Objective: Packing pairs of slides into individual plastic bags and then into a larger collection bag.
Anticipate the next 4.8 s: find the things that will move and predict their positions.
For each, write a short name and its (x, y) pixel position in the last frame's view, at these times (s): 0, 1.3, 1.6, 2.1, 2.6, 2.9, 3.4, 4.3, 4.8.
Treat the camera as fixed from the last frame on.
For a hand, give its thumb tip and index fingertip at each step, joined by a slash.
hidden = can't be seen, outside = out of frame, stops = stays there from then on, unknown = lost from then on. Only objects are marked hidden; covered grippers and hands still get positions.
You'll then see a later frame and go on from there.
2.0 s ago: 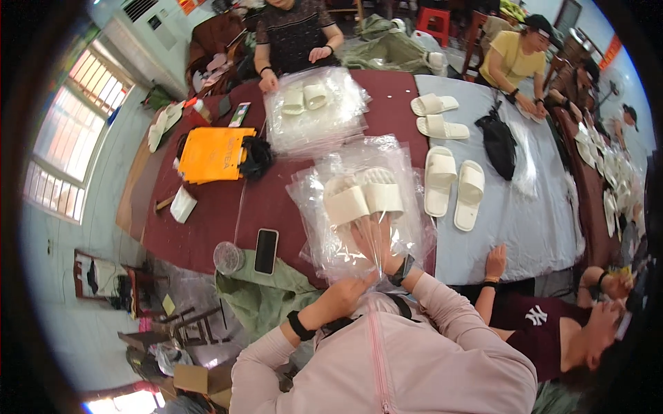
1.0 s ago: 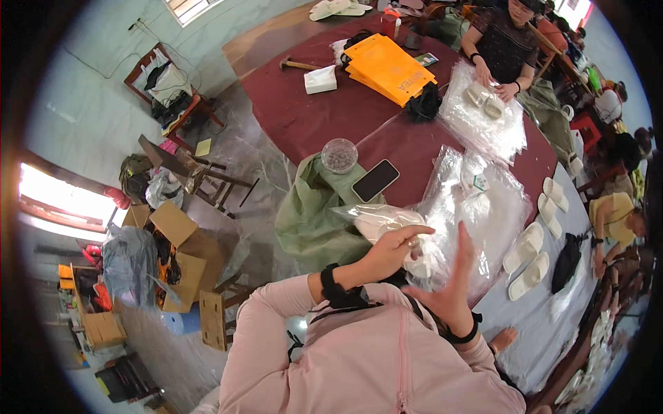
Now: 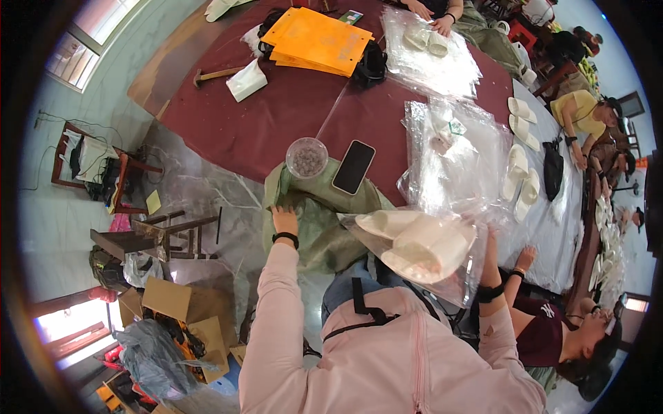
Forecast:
green woven sack: (321, 223) (309, 225) (313, 226) (314, 209) (306, 213) (303, 222) (298, 212) (299, 215) (297, 208)
round clear plastic container: (307, 158) (307, 158) (307, 158) (307, 158) (307, 158) (308, 158) (333, 140) (294, 144) (300, 142)
smartphone: (353, 167) (353, 167) (353, 167) (353, 167) (354, 164) (355, 148) stops
left hand: (289, 220)/(286, 218) (236, 232)/(239, 232) (247, 233)/(248, 228) (232, 186)/(233, 185) (278, 175)/(281, 163) (288, 175)/(288, 164) (286, 166)/(282, 165) (279, 143)/(279, 143) (297, 152)/(281, 141)
right hand: (484, 222)/(464, 217) (360, 244)/(359, 240) (359, 195)/(368, 184) (366, 193)/(369, 192) (349, 185)/(361, 163) (302, 184)/(291, 149) (329, 162)/(330, 125) (298, 171)/(279, 141) (312, 185)/(320, 149)

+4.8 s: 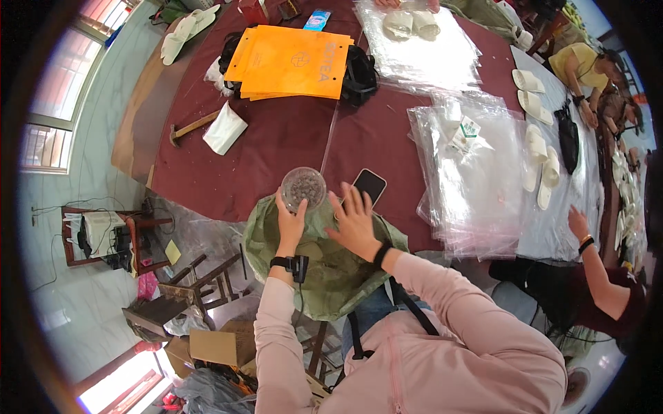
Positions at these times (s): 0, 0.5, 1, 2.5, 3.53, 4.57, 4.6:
green woven sack: (321, 264) (321, 264) (307, 249) (327, 237) (321, 240) (294, 232) (294, 232)
left hand: (302, 198)/(282, 187) (302, 195)/(279, 186) (372, 208)/(349, 187) (342, 288)/(342, 262) (358, 301)/(361, 295) (435, 179)/(405, 162) (437, 178)/(406, 162)
right hand: (327, 231)/(326, 195) (371, 221)/(357, 202) (379, 217)/(382, 214) (363, 294)/(355, 274) (451, 304)/(451, 295) (509, 199)/(528, 192) (507, 198)/(524, 192)

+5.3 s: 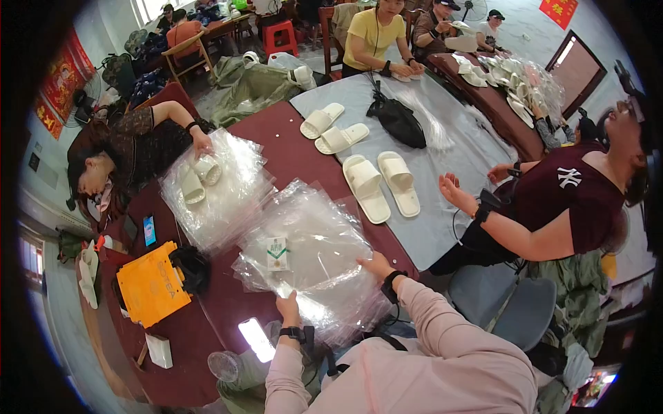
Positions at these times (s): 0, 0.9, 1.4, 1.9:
left hand: (299, 289)/(291, 287) (341, 313)/(331, 296) (345, 311)/(335, 291) (344, 310)/(335, 290)
right hand: (361, 258)/(371, 254) (363, 208)/(363, 200) (372, 201)/(375, 191) (368, 195)/(374, 184)

